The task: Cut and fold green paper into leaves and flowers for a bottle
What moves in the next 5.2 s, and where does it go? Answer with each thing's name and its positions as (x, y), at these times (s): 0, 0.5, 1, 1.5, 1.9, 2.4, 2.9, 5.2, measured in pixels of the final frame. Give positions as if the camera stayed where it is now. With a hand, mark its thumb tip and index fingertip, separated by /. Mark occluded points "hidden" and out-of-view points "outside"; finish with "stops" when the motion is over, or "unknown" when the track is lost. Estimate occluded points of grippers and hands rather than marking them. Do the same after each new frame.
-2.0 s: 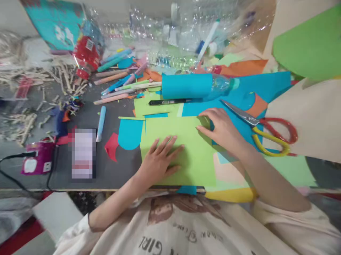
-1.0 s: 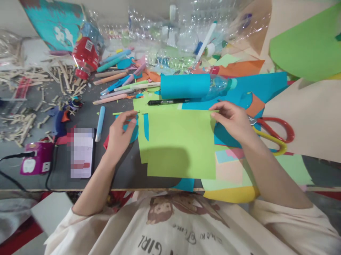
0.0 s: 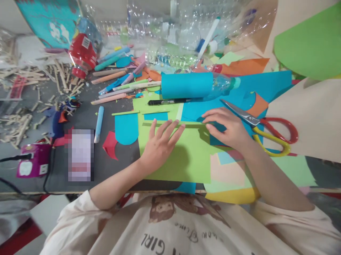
left hand: (172, 138)/(184, 126) (175, 144)/(183, 131) (175, 141)/(182, 125) (180, 145)/(181, 126) stops
right hand: (205, 124)/(201, 128) (197, 130)/(194, 127) (198, 123)/(192, 121) (185, 140)/(179, 127) (185, 140)/(178, 128) (185, 144)/(180, 129) (185, 146)/(182, 129) unknown

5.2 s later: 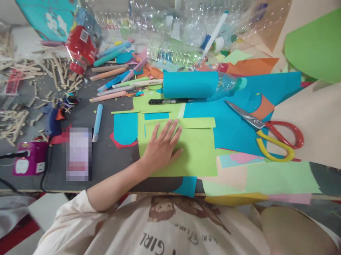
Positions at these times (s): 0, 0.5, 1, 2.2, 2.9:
left hand: (180, 147)/(181, 128) (181, 147)/(181, 128) (182, 148)/(181, 127) (181, 148)/(181, 127) (172, 142)/(172, 124)

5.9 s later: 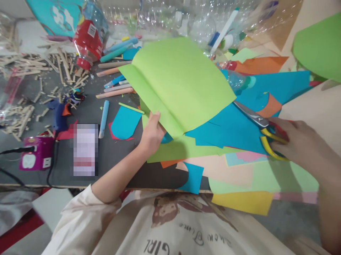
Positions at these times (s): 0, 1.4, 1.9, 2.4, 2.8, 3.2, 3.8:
light green paper sheet: (178, 85) (177, 86) (175, 85) (174, 83) (178, 88) (184, 97) (183, 95)
scissors with red and yellow handles: (267, 129) (228, 163) (224, 162) (221, 161) (223, 165) (220, 165) (216, 166)
left hand: (157, 110)/(161, 103) (163, 113)/(162, 109) (162, 114)/(161, 112) (161, 114)/(162, 110) (166, 116)/(162, 106) (177, 128)/(172, 116) (175, 127)/(169, 116)
right hand: (271, 137)/(265, 120) (214, 161)/(207, 160) unknown

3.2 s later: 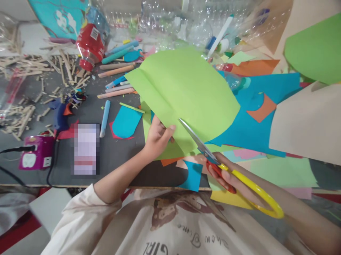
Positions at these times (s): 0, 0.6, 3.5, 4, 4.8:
light green paper sheet: (184, 96) (183, 95) (198, 107) (203, 112) (204, 114)
scissors with red and yellow handles: (219, 162) (215, 162) (209, 161) stops

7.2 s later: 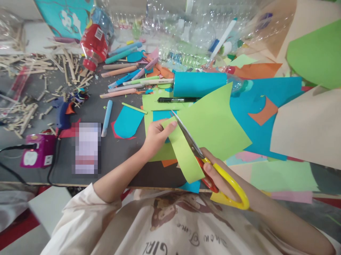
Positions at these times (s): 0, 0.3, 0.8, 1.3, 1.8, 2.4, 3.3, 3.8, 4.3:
light green paper sheet: (211, 127) (211, 128) (223, 122) stops
light green paper strip: (184, 154) (184, 153) (170, 135) (176, 135) (186, 138) (209, 107) (210, 123) (209, 124) (208, 128)
scissors with red and yellow handles: (206, 160) (205, 160) (233, 142) (251, 131) (251, 127) stops
left hand: (182, 121)/(171, 134) (181, 121)/(172, 133) (158, 113)/(155, 117) (167, 107)/(156, 112) (168, 110)/(163, 114) (182, 126)/(177, 120) (176, 121)/(166, 112) (175, 127)/(174, 121) (183, 136)/(193, 124)
right hand: (198, 161)/(191, 164) (197, 161)/(191, 163) (221, 147)/(227, 144) (250, 136)/(245, 125) (178, 134)/(183, 137) (207, 119)/(200, 126) (200, 119)/(195, 137) (193, 118)/(192, 137) (189, 118)/(188, 136)

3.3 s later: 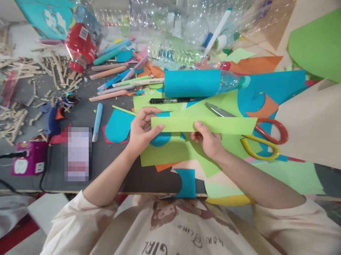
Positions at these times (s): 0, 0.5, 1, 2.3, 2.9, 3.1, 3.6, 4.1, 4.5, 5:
light green paper strip: (204, 125) (202, 127) (201, 132) (194, 124) (194, 125) (194, 125) (193, 125) (193, 125) (196, 125) (199, 124)
left hand: (167, 125)/(158, 115) (164, 132)/(165, 125) (175, 141)/(185, 128) (173, 127)/(172, 123) (171, 128)/(173, 122) (172, 128)/(174, 123) (170, 127)/(175, 122) (170, 127)/(176, 123) (172, 126)/(172, 118) (168, 125)/(165, 114)
right hand: (193, 122)/(189, 139) (186, 120)/(187, 139) (181, 121)/(183, 139) (178, 129)/(186, 140) (179, 129)/(185, 139) (179, 128)/(185, 140) (178, 128)/(186, 140) (178, 128)/(186, 141) (180, 126)/(187, 138) (183, 122)/(187, 137)

